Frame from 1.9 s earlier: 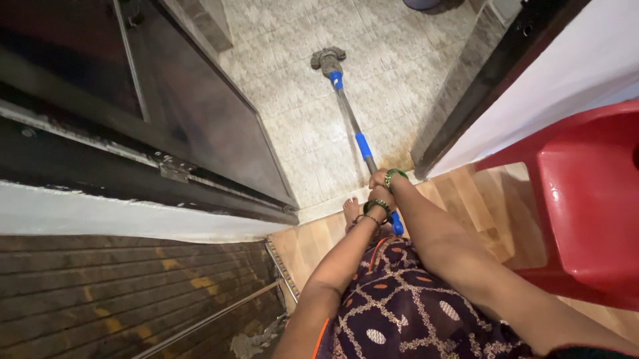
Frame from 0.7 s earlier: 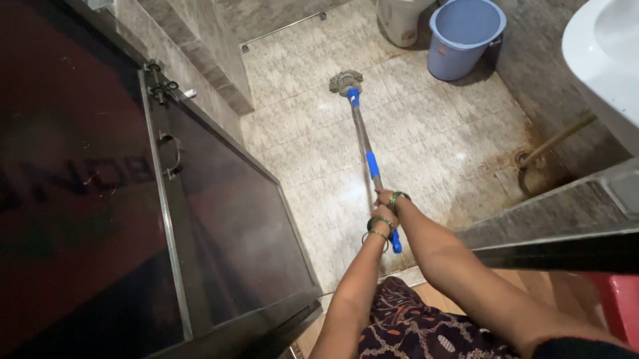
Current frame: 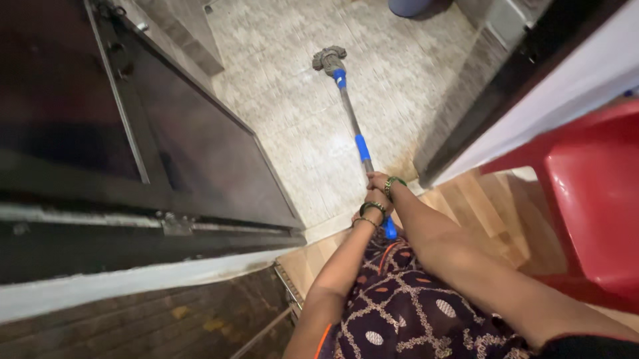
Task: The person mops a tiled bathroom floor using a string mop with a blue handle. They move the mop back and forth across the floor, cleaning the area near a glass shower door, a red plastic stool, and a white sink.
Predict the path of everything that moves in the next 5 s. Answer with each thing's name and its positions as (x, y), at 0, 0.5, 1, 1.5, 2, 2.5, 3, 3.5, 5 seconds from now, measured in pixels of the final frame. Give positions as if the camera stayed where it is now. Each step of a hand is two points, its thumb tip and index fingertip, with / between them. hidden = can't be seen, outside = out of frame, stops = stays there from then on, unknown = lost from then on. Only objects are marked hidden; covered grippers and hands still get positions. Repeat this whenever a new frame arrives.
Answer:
string mop with blue and steel handle: (359, 141) (361, 149) (336, 79) (333, 64) (352, 107) (357, 116) (339, 66) (338, 64) (318, 81)
left hand: (390, 204)/(385, 198) (387, 206)/(381, 204) (358, 124)/(351, 126) (356, 112)/(349, 113) (376, 162)/(368, 159) (375, 169)/(370, 165) (357, 108)/(351, 110) (353, 102)/(353, 110) (339, 108)/(339, 115)
right hand: (363, 188)/(361, 173) (359, 195)/(360, 176) (332, 117)/(336, 103) (334, 106)/(341, 94) (352, 151)/(359, 134) (351, 157)/(356, 142) (333, 102)/(339, 95) (335, 107)/(341, 101) (319, 110)/(323, 109)

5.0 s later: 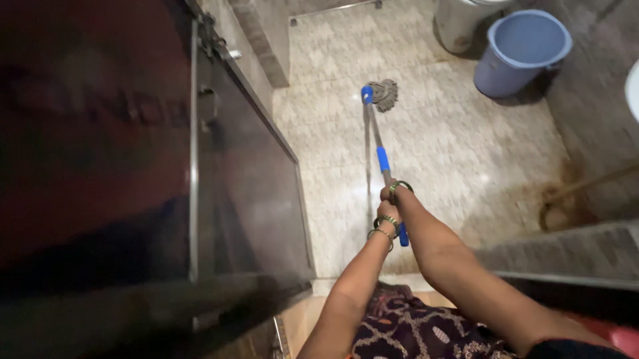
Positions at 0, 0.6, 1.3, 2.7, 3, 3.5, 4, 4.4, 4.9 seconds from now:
string mop with blue and steel handle: (382, 160) (368, 144) (373, 212) (362, 154) (376, 179) (381, 195) (382, 154) (376, 135) (375, 186)
left hand: (396, 199)/(394, 203) (381, 182)/(379, 190) (396, 282)/(386, 275) (393, 211)/(363, 188) (405, 239)/(378, 219) (416, 255)/(396, 237) (407, 191)/(397, 189) (387, 169)/(394, 165) (390, 236)/(397, 224)
right hand: (373, 188)/(378, 187) (360, 181)/(365, 183) (369, 256)/(374, 260) (360, 195)/(363, 203) (369, 222)/(372, 231) (377, 238)/(380, 247) (375, 187)/(378, 196) (368, 169)/(371, 177) (377, 233)/(380, 242)

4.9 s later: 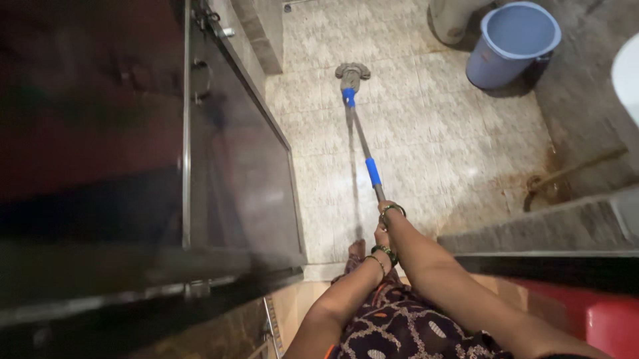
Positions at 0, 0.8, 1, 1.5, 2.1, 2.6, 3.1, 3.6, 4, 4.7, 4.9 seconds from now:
string mop with blue and steel handle: (370, 165) (359, 175) (357, 162) (339, 117) (352, 165) (360, 183) (350, 134) (343, 107) (343, 136) (372, 204) (376, 200)
left hand: (384, 213)/(391, 202) (388, 214)/(382, 215) (374, 192)/(378, 197) (350, 142)/(360, 142) (375, 212)/(371, 209) (391, 228)/(383, 224) (379, 166)/(372, 169) (355, 137)/(362, 130) (374, 178)/(365, 176) (393, 266)/(376, 244) (387, 261)/(375, 238)
right hand: (371, 213)/(374, 222) (363, 208)/(366, 217) (356, 190)/(358, 198) (341, 147)/(343, 156) (356, 200)/(357, 209) (366, 216)/(367, 225) (353, 161)/(354, 169) (346, 134)/(347, 142) (349, 169)/(350, 177) (372, 234)/(370, 243) (374, 231)/(370, 241)

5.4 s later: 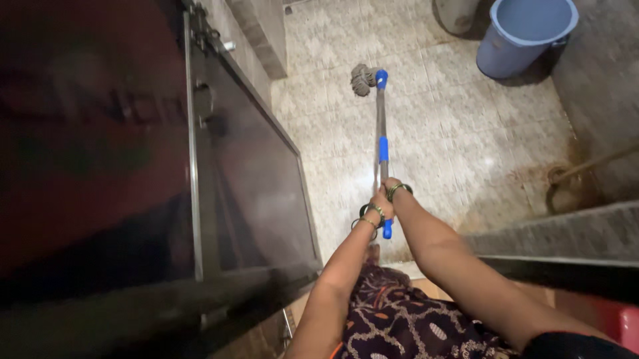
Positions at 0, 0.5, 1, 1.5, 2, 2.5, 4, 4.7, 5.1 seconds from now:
string mop with blue and steel handle: (383, 151) (392, 145) (401, 199) (420, 232) (410, 165) (406, 147) (404, 153) (420, 147) (428, 208)
left hand: (399, 203)/(381, 175) (405, 204)/(389, 173) (423, 273)/(400, 241) (414, 296)/(403, 277) (423, 219)/(408, 207) (417, 201)/(403, 178) (408, 215)/(394, 192) (419, 216)/(407, 188) (418, 289)/(411, 255)
right hand: (380, 176)/(377, 184) (389, 177)/(384, 182) (398, 233)/(394, 239) (404, 260)/(399, 266) (400, 190)/(397, 195) (398, 180)/(395, 185) (394, 183)/(390, 190) (409, 181)/(404, 189) (411, 239)/(406, 243)

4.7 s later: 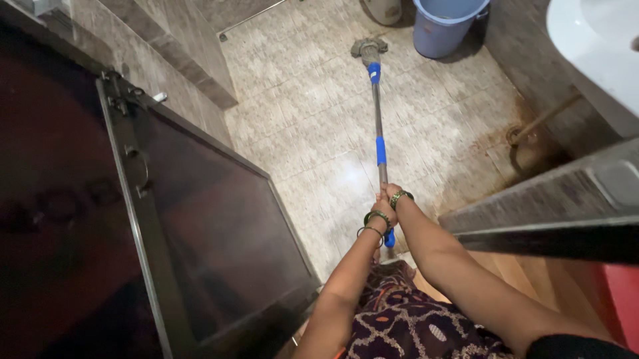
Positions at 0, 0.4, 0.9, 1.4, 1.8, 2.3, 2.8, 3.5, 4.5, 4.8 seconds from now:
string mop with blue and steel handle: (380, 145) (403, 202) (415, 216) (406, 160) (404, 130) (406, 165) (415, 208) (396, 163) (401, 202) (412, 221)
left hand: (396, 211)/(379, 188) (414, 283)/(399, 252) (431, 288)/(409, 256) (421, 215)/(403, 195) (414, 180)/(398, 161) (429, 221)/(410, 209) (449, 274)/(425, 252) (426, 217)/(405, 202) (422, 283)/(397, 250) (435, 307)/(412, 278)
right hand: (380, 179)/(377, 188) (396, 235)/(393, 240) (407, 242)/(405, 246) (397, 189)/(393, 193) (396, 160)/(393, 166) (403, 206)/(399, 214) (415, 243)/(413, 251) (392, 195)/(394, 205) (386, 237)/(392, 245) (400, 257)/(403, 263)

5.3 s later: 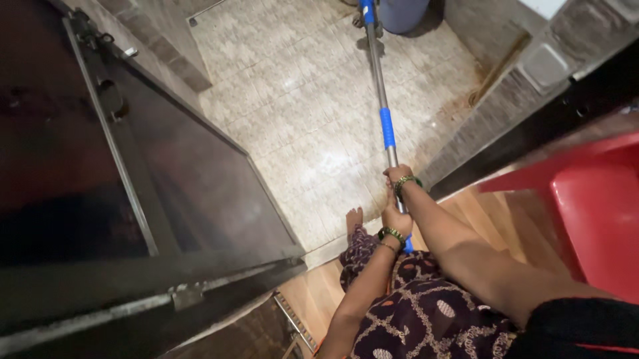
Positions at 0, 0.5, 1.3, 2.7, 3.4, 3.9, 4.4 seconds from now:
string mop with blue and steel handle: (386, 126) (358, 125) (367, 124) (397, 70) (385, 85) (349, 127) (322, 130)
left hand: (415, 202)/(388, 179) (381, 188)/(362, 172) (376, 204)/(373, 210) (403, 143)/(397, 145) (384, 179)/(378, 177) (386, 211)/(377, 215) (353, 180)/(350, 182)
right hand: (384, 170)/(387, 174) (351, 164)/(354, 167) (355, 165)/(361, 167) (385, 102)/(388, 103) (371, 126)/(377, 124) (351, 169)/(354, 172) (324, 168)/(334, 170)

